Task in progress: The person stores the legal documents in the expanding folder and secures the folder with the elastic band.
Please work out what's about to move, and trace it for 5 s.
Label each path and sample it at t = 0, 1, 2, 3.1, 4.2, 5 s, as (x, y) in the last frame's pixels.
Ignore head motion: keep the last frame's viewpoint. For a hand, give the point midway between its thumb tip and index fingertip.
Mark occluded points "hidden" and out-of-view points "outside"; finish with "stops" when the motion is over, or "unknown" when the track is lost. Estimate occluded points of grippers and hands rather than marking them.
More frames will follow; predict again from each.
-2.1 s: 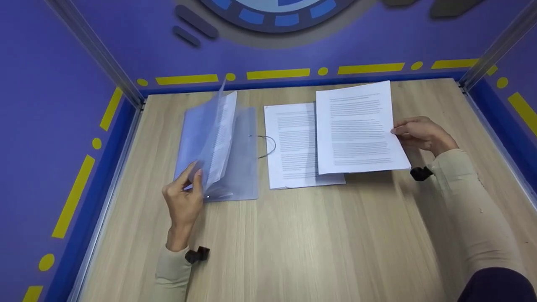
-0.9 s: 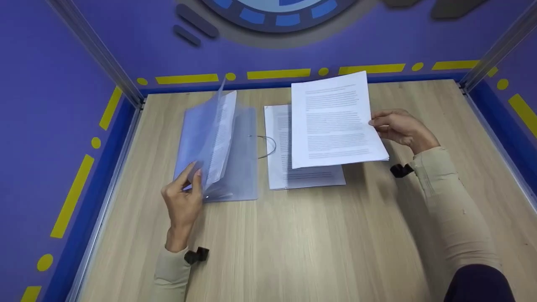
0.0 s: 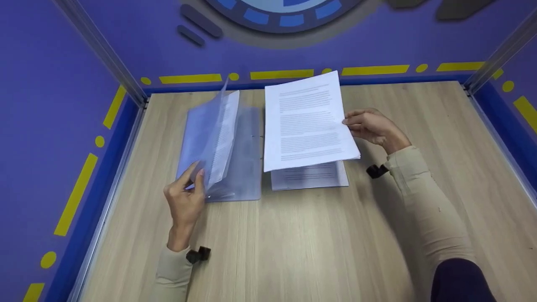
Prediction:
white printed document: (308, 122) (279, 127) (259, 133) (246, 137) (247, 134) (240, 140)
right hand: (343, 124) (318, 128) (296, 129) (275, 131) (275, 130) (260, 137)

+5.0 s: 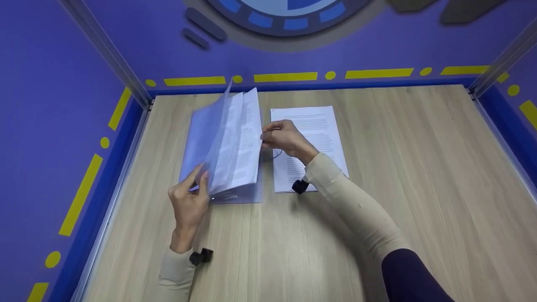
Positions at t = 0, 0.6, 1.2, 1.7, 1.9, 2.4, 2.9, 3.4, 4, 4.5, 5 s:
white printed document: (243, 142) (239, 142) (236, 142) (233, 143) (232, 143) (230, 145) (232, 146) (239, 147) stops
right hand: (264, 139) (257, 138) (252, 137) (249, 141) (246, 141) (244, 142) (246, 141) (259, 138) (287, 136) (320, 130) (334, 137)

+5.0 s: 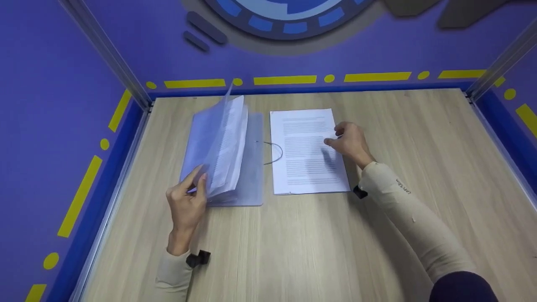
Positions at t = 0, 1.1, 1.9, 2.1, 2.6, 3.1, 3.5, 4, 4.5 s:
white printed document: (307, 150) (307, 150) (307, 150) (307, 150) (309, 148) (309, 147) (311, 142) (320, 140) (321, 137)
right hand: (333, 140) (338, 151) (339, 152) (339, 151) (342, 148) (342, 148) (346, 146) (354, 144) (355, 142)

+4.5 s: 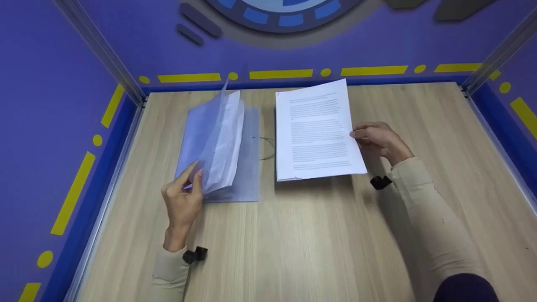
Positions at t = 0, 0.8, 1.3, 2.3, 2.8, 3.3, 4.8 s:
white printed document: (317, 132) (297, 133) (282, 136) (266, 138) (260, 138) (254, 139) (245, 145)
right hand: (351, 136) (333, 138) (319, 140) (303, 140) (296, 140) (288, 140) (266, 143)

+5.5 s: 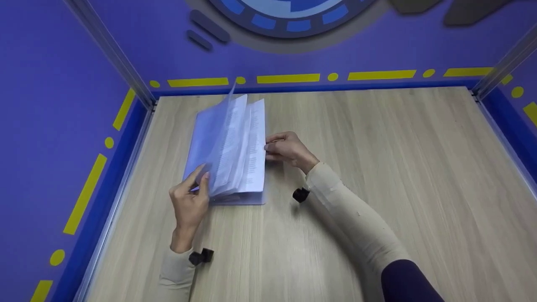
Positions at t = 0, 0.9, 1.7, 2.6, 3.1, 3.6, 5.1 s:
left hand: (211, 172) (212, 172) (211, 172) (217, 174) (223, 175) (234, 178) (247, 179)
right hand: (268, 149) (260, 149) (255, 151) (264, 150) (273, 150) (280, 146) (289, 147)

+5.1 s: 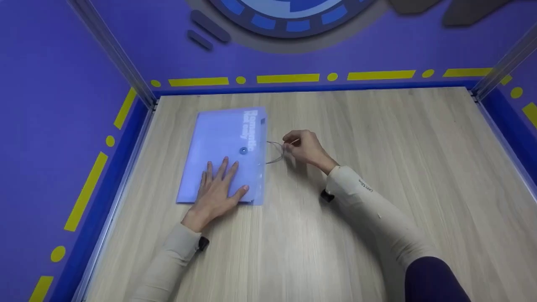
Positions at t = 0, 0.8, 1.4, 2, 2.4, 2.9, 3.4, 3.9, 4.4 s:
right hand: (287, 146) (284, 155) (270, 153) (255, 153) (253, 154) (247, 156) stops

